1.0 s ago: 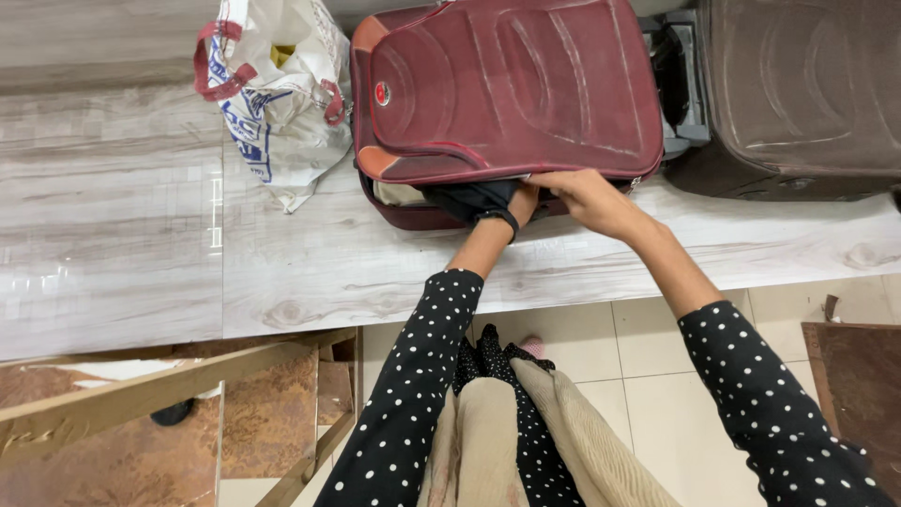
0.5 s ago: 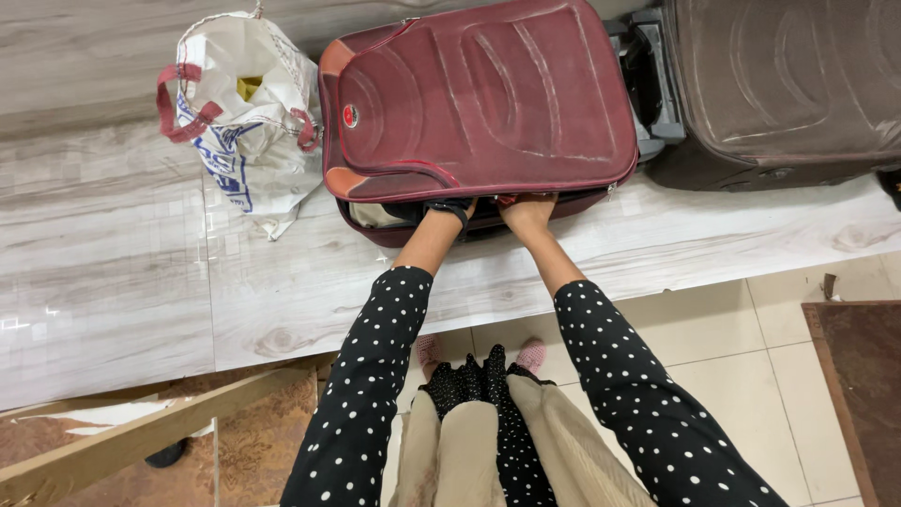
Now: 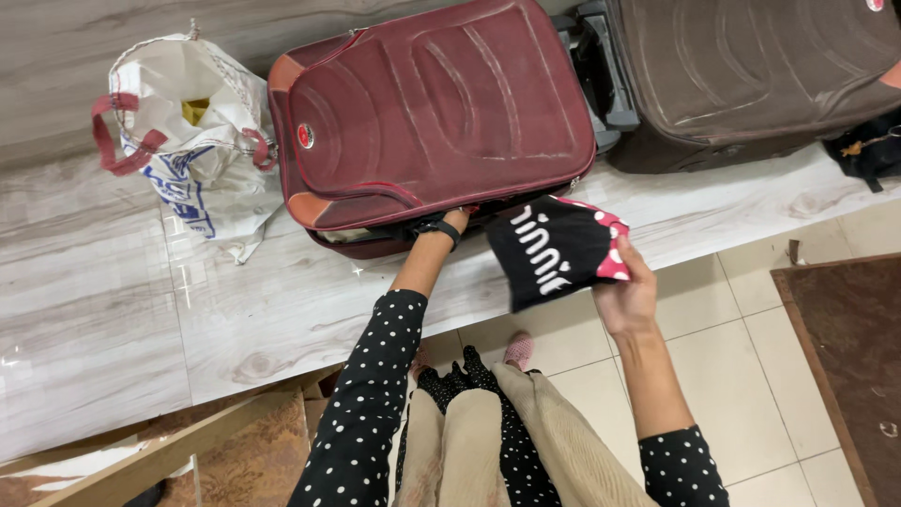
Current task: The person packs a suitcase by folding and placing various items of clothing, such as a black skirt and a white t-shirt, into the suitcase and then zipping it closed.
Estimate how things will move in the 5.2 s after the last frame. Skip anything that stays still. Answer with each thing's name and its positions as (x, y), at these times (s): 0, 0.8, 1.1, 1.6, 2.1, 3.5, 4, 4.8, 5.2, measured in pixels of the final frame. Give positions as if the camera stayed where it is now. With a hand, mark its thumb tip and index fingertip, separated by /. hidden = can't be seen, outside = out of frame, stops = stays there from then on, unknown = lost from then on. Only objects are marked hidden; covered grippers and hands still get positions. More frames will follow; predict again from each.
maroon suitcase: (429, 124) (418, 143) (418, 143) (421, 135) (434, 120) (439, 124) (465, 103) (457, 125) (467, 116)
black and pink Minnie garment: (558, 249) (340, 303) (276, 311) stops
left hand: (468, 190)/(471, 181) (262, 325)/(295, 303) (198, 347)/(207, 342) (414, 241)/(407, 185) (425, 199)/(438, 159) (518, 201)/(501, 203) (512, 206)/(495, 193) (488, 232)/(495, 200) (491, 229)/(497, 196)
right hand: (624, 239)/(602, 224) (356, 296)/(338, 296) (349, 324)/(351, 305) (463, 261)/(462, 243) (485, 228)/(486, 215) (574, 196)/(578, 190) (573, 179)/(566, 194) (572, 187)/(570, 200) (574, 190)/(580, 202)

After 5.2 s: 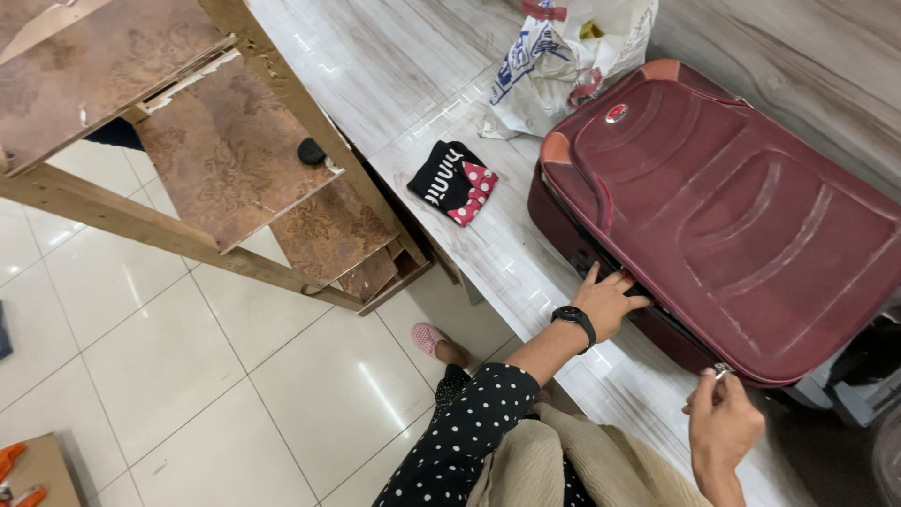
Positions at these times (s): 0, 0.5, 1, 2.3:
maroon suitcase: (715, 225) (736, 221) (726, 216) (694, 203)
left hand: (614, 308)/(651, 298) (656, 302)/(659, 292) (636, 300)/(642, 286) (600, 258)/(584, 251)
right hand: (711, 367)/(703, 383) (651, 309)/(654, 313) (633, 304)/(635, 306) (557, 273)/(560, 281)

